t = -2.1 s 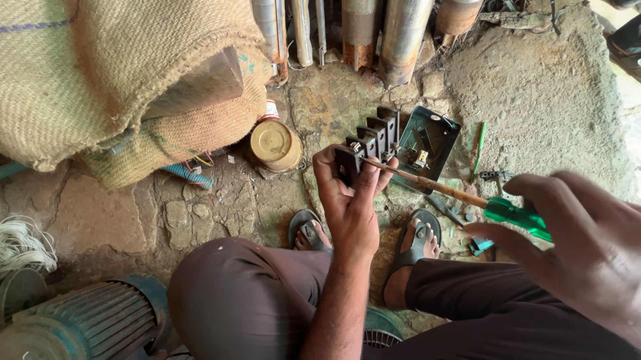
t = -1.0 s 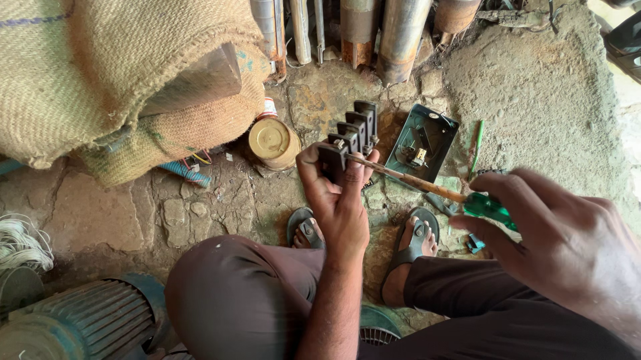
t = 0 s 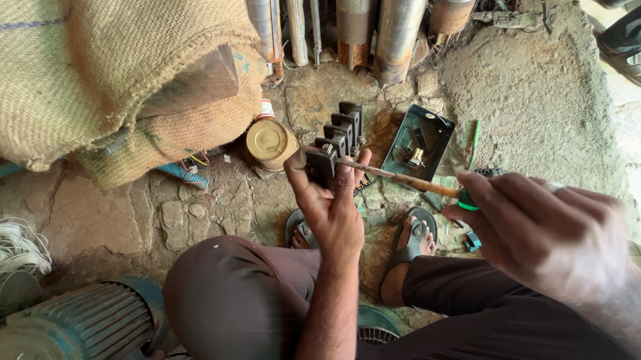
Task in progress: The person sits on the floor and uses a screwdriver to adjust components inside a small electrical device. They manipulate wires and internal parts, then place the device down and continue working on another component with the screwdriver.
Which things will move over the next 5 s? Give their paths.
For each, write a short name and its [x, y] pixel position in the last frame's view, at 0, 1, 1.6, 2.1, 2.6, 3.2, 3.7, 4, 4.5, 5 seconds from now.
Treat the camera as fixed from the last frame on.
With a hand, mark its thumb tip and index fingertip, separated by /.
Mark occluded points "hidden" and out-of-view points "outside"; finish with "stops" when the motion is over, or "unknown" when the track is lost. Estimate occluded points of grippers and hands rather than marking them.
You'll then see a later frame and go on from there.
black plastic terminal block: [335, 142] [330, 141] [333, 141] [324, 152] [326, 138] [334, 130] [344, 134] [351, 138] [394, 154] [402, 155]
green-handled screwdriver: [426, 186] [426, 187] [423, 184] [440, 147] [424, 180] [416, 196] [451, 167] [486, 138] [473, 108] [461, 118]
left hand: [343, 167]/[310, 145] [339, 162]/[308, 141] [340, 162]/[305, 133] [328, 165]/[303, 153] [329, 157]/[300, 142] [341, 146]/[313, 124] [358, 153]/[330, 123] [366, 157]/[336, 127] [401, 175]/[375, 141] [409, 178]/[390, 150]
right hand: [462, 213]/[467, 180] [448, 210]/[450, 199] [454, 216]/[456, 196] [459, 170]/[456, 155] [398, 194]/[390, 185] [382, 222]/[381, 214] [395, 221]/[402, 211] [453, 157]/[454, 162] [449, 152]/[436, 165] [435, 150]/[425, 164]

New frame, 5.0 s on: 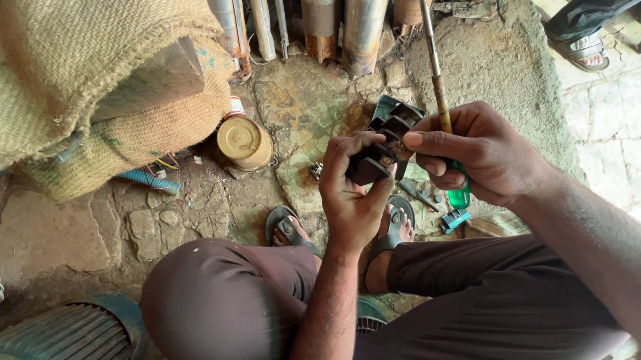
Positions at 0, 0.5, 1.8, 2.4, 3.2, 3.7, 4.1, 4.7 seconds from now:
black plastic terminal block: [386, 145] [382, 153] [377, 175] [365, 150] [331, 138] [321, 135] [319, 135] [313, 134]
green-handled screwdriver: [442, 105] [447, 100] [405, 161] [413, 125] [411, 151] [405, 164] stops
left hand: [394, 168]/[374, 141] [397, 167]/[379, 151] [400, 178]/[388, 154] [363, 156]/[358, 145] [330, 148]/[317, 141] [324, 150]/[302, 138] stops
right hand: [418, 138]/[409, 153] [422, 140]/[419, 148] [404, 170]/[397, 151] [436, 170]/[424, 138] [452, 189]/[434, 149] [454, 193]/[428, 168] [449, 200]/[429, 160] [438, 190]/[442, 170]

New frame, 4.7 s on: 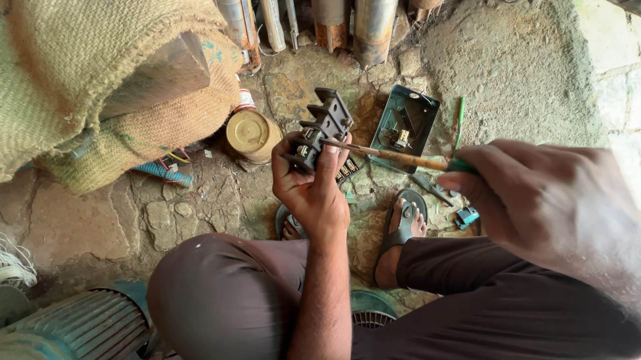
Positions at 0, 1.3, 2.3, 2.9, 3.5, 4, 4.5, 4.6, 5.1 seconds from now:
black plastic terminal block: [320, 130] [302, 133] [298, 136] [300, 132] [321, 147] [334, 154] [316, 130] [315, 126] [321, 125]
green-handled screwdriver: [416, 161] [402, 165] [402, 161] [409, 158] [445, 135] [453, 133] [467, 126] [455, 137] [425, 154]
left hand: [330, 146]/[308, 139] [317, 150]/[292, 141] [316, 151]/[287, 138] [321, 152]/[291, 141] [357, 158]/[321, 179] [361, 167]/[321, 189] [337, 146]/[305, 135] [329, 147]/[301, 131] [335, 146]/[304, 133]
right hand: [449, 186]/[453, 165] [432, 193]/[447, 191] [438, 176]/[440, 152] [453, 185]/[460, 162] [464, 156]/[475, 135] [466, 154]/[473, 131] [478, 147]/[482, 121] [475, 156]/[474, 127] [455, 182]/[443, 147]

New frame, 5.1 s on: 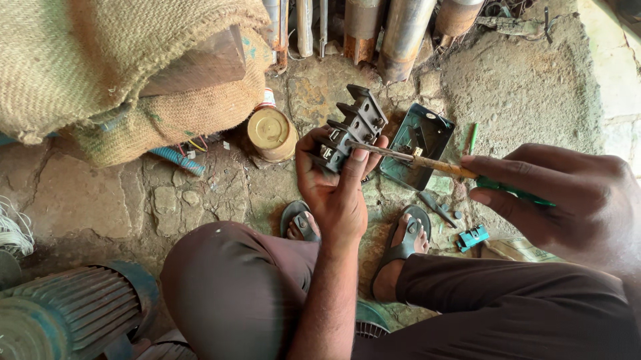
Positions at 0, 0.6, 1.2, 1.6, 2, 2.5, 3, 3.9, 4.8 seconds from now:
black plastic terminal block: [351, 128] [348, 126] [343, 130] [344, 130] [345, 130] [344, 131] [342, 129] [379, 142] [377, 148]
green-handled screwdriver: [449, 169] [443, 172] [443, 172] [444, 177] [442, 174] [443, 175] [448, 171] [532, 162] [495, 182]
left hand: [362, 150]/[333, 134] [363, 150]/[341, 133] [358, 150]/[338, 136] [355, 151]/[335, 138] [359, 151]/[337, 138] [357, 152]/[334, 138] [360, 151]/[333, 138] [391, 171]/[339, 140] [392, 170]/[336, 134]
right hand: [476, 199]/[468, 164] [476, 208]/[458, 171] [481, 195]/[502, 179] [470, 211]/[481, 188] [477, 221]/[486, 182] [483, 205]/[494, 184] [483, 203]/[495, 182] [605, 189]/[609, 155] [577, 217]/[573, 186]

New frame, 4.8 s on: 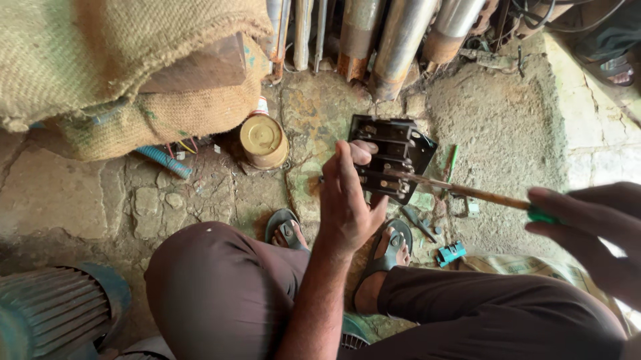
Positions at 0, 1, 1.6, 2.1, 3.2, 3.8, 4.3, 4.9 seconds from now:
black plastic terminal block: [383, 157] [381, 156] [379, 158] [404, 171] [397, 165] [397, 167] [410, 172] [455, 205]
green-handled screwdriver: [486, 197] [490, 193] [495, 204] [528, 183] [524, 235] [518, 220] [569, 213] [504, 162]
left hand: [393, 180]/[346, 141] [386, 181]/[335, 142] [384, 183]/[326, 145] [410, 191]/[354, 177] [399, 195]/[350, 166] [400, 183]/[353, 160] [420, 194]/[385, 173] [449, 230]/[433, 213]
right hand: [561, 235]/[558, 205] [550, 228]/[550, 192] [553, 243]/[555, 212] [572, 219]/[583, 182] [580, 255]/[573, 226] [573, 242]/[582, 244] [575, 235]/[587, 206] [523, 227]/[530, 185]

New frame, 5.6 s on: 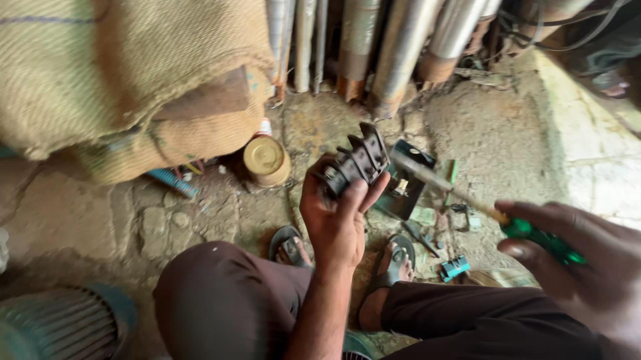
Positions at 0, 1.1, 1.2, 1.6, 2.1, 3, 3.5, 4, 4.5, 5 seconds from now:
black plastic terminal block: [355, 162] [350, 164] [350, 164] [349, 165] [345, 162] [346, 163] [343, 164] [344, 162] [339, 164] [341, 169]
green-handled screwdriver: [486, 209] [441, 208] [440, 208] [443, 213] [441, 207] [436, 200] [432, 205] [436, 218] [428, 214] [430, 216]
right hand: [504, 241]/[512, 199] [487, 240]/[458, 219] [485, 247]/[457, 224] [462, 241]/[458, 209] [461, 231]/[473, 213] [458, 230]/[475, 204] [456, 237]/[464, 210] [460, 251]/[472, 217] [459, 234]/[449, 225] [461, 247]/[462, 221]

